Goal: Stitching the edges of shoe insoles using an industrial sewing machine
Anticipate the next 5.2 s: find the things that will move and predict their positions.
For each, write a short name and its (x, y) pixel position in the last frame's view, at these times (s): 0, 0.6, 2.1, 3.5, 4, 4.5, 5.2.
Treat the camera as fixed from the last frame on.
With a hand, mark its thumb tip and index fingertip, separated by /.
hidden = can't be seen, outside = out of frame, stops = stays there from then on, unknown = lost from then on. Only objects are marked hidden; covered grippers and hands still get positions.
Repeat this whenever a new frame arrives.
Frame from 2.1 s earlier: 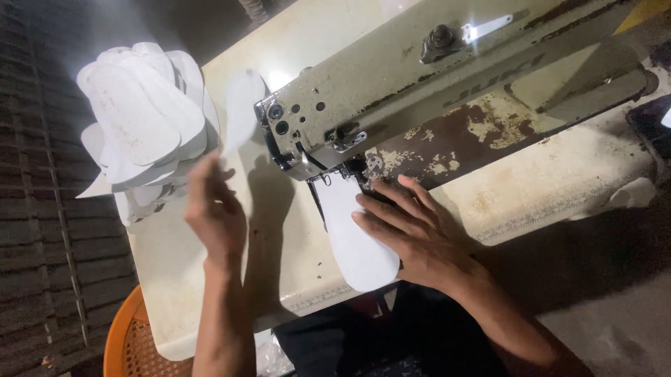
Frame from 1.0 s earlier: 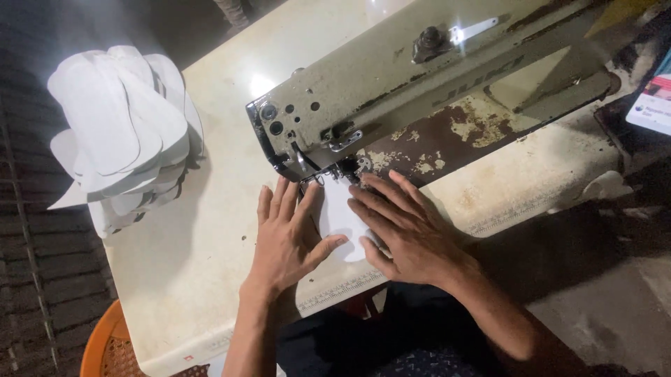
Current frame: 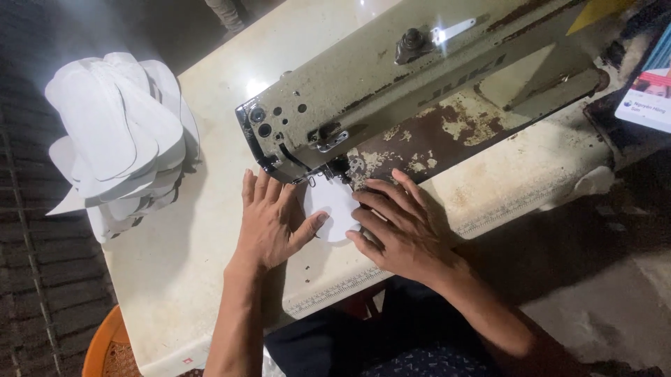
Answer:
white shoe insole: (323, 183) (313, 173) (296, 142) (291, 221) (332, 225) (332, 225) (325, 219)
left hand: (319, 219)/(301, 173) (320, 222)/(300, 200) (307, 191)/(297, 191) (322, 244)/(303, 212) (359, 289)/(347, 252) (362, 282)/(338, 238) (352, 267)/(317, 223)
right hand: (351, 229)/(354, 215) (348, 235)/(353, 206) (334, 244)/(336, 192) (334, 247)/(339, 197) (343, 237)/(344, 199) (442, 210)/(428, 189) outside

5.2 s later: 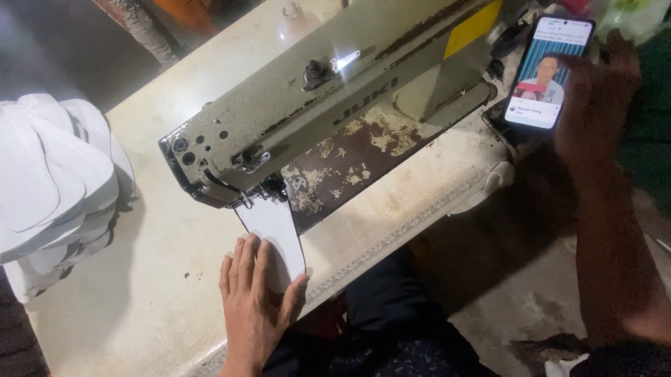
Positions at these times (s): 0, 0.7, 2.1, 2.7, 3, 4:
white shoe insole: (273, 237) (265, 222) (247, 200) (240, 193) (235, 189) (208, 211)
left hand: (305, 280)/(264, 241) (295, 269)/(263, 231) (277, 238)/(243, 207) (279, 234)/(250, 204) (278, 229)/(246, 204) (263, 231)/(239, 214)
right hand: (578, 74)/(554, 62) (572, 64)/(561, 45) (438, 182)/(440, 173) (295, 250)/(286, 227) (288, 246)/(281, 221) (292, 243)/(285, 221)

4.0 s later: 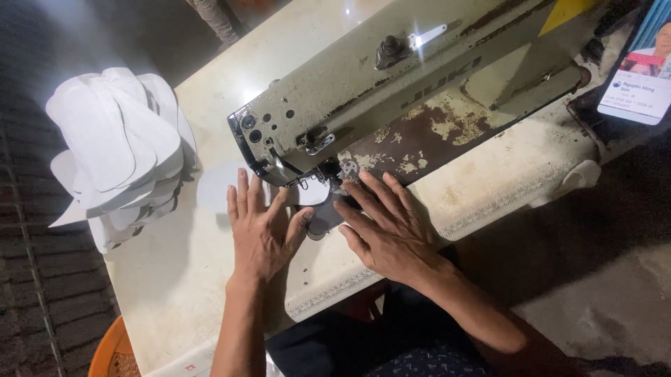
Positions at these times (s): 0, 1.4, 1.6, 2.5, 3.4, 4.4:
white shoe insole: (262, 188) (341, 226) (336, 219) (327, 203) (317, 182) (296, 162)
left hand: (311, 213)/(289, 193) (380, 278)/(333, 226) (375, 274)/(327, 222) (354, 255)/(313, 203) (341, 239)/(302, 183) (331, 213)/(306, 155)
right hand: (341, 228)/(335, 205) (360, 223)/(342, 210) (363, 222)/(342, 212) (354, 219)/(350, 192) (347, 223)/(343, 198) (334, 221)/(329, 196)

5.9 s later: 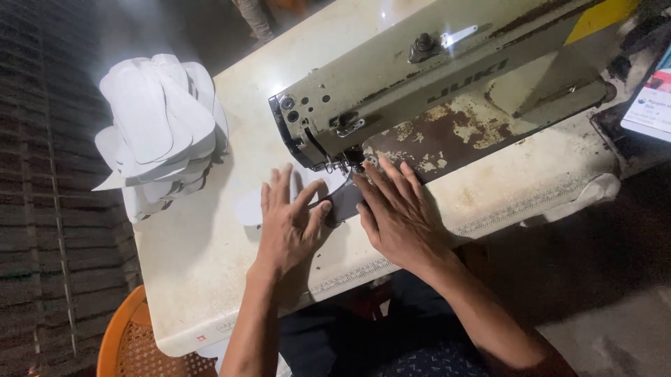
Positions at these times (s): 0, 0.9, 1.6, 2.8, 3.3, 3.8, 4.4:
white shoe insole: (291, 196) (344, 214) (324, 189) (317, 170) (315, 160) (316, 152) (309, 139)
white shoe insole: hidden hidden hidden (151, 373) (266, 254) (325, 262) (345, 263)
left hand: (331, 207)/(323, 182) (369, 277)/(345, 233) (224, 347)/(218, 346) outside (303, 321)/(280, 294) (328, 290)/(306, 246) (320, 259)/(320, 243)
right hand: (359, 207)/(356, 178) (368, 208)/(357, 192) (352, 207)/(352, 200) (350, 209)/(348, 192) (348, 213)/(350, 185) stops

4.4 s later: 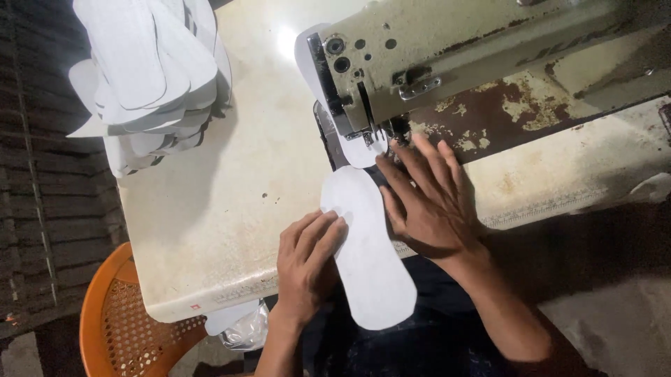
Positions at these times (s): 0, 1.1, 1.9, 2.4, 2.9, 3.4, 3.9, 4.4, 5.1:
white shoe insole: (338, 99) (333, 64) (321, 50) (264, 83) (124, 48) stops
white shoe insole: (367, 247) (379, 223) (372, 205) (364, 189) (362, 178) (360, 171) (356, 158) (353, 146) (351, 127)
left hand: (338, 241)/(340, 223) (336, 204)/(362, 176) (334, 140)/(342, 108) (260, 142)/(269, 117) (93, 130)/(80, 86) (367, 220)/(355, 166) (369, 208)/(351, 155) (363, 200)/(344, 147) (350, 179)/(338, 126)
right hand: (384, 189)/(379, 159) (395, 187)/(380, 171) (388, 204)/(377, 181) (388, 212)/(376, 186) (406, 211)/(377, 186) (401, 194)/(376, 178) (397, 191)/(383, 172) (395, 182)/(390, 168) (390, 186)/(391, 170)

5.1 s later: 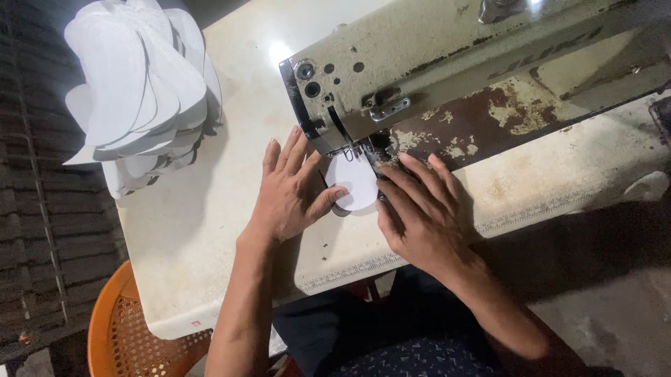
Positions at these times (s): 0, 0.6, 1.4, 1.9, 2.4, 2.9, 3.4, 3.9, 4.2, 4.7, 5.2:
white shoe insole: (338, 141) (334, 126) (327, 107) (308, 118) (293, 165) (293, 180) (322, 207) (339, 212) (337, 210) (338, 201) (336, 189)
left hand: (341, 191)/(327, 140) (339, 172)/(327, 121) (327, 157)/(337, 119) (332, 164)/(319, 157) (331, 192)/(319, 159) (321, 201)/(307, 168) (335, 249)/(312, 209) (357, 283)/(333, 245) (354, 286)/(332, 253) (356, 277)/(334, 247) (359, 265)/(340, 233)
right hand: (378, 200)/(378, 183) (365, 207)/(370, 178) (356, 208)/(364, 168) (356, 208)/(365, 167) (358, 209)/(366, 168) (357, 210)/(363, 170) (361, 211)/(362, 174) (370, 208)/(364, 182) (370, 205)/(362, 184) (374, 204)/(362, 184) (376, 203)/(366, 183)

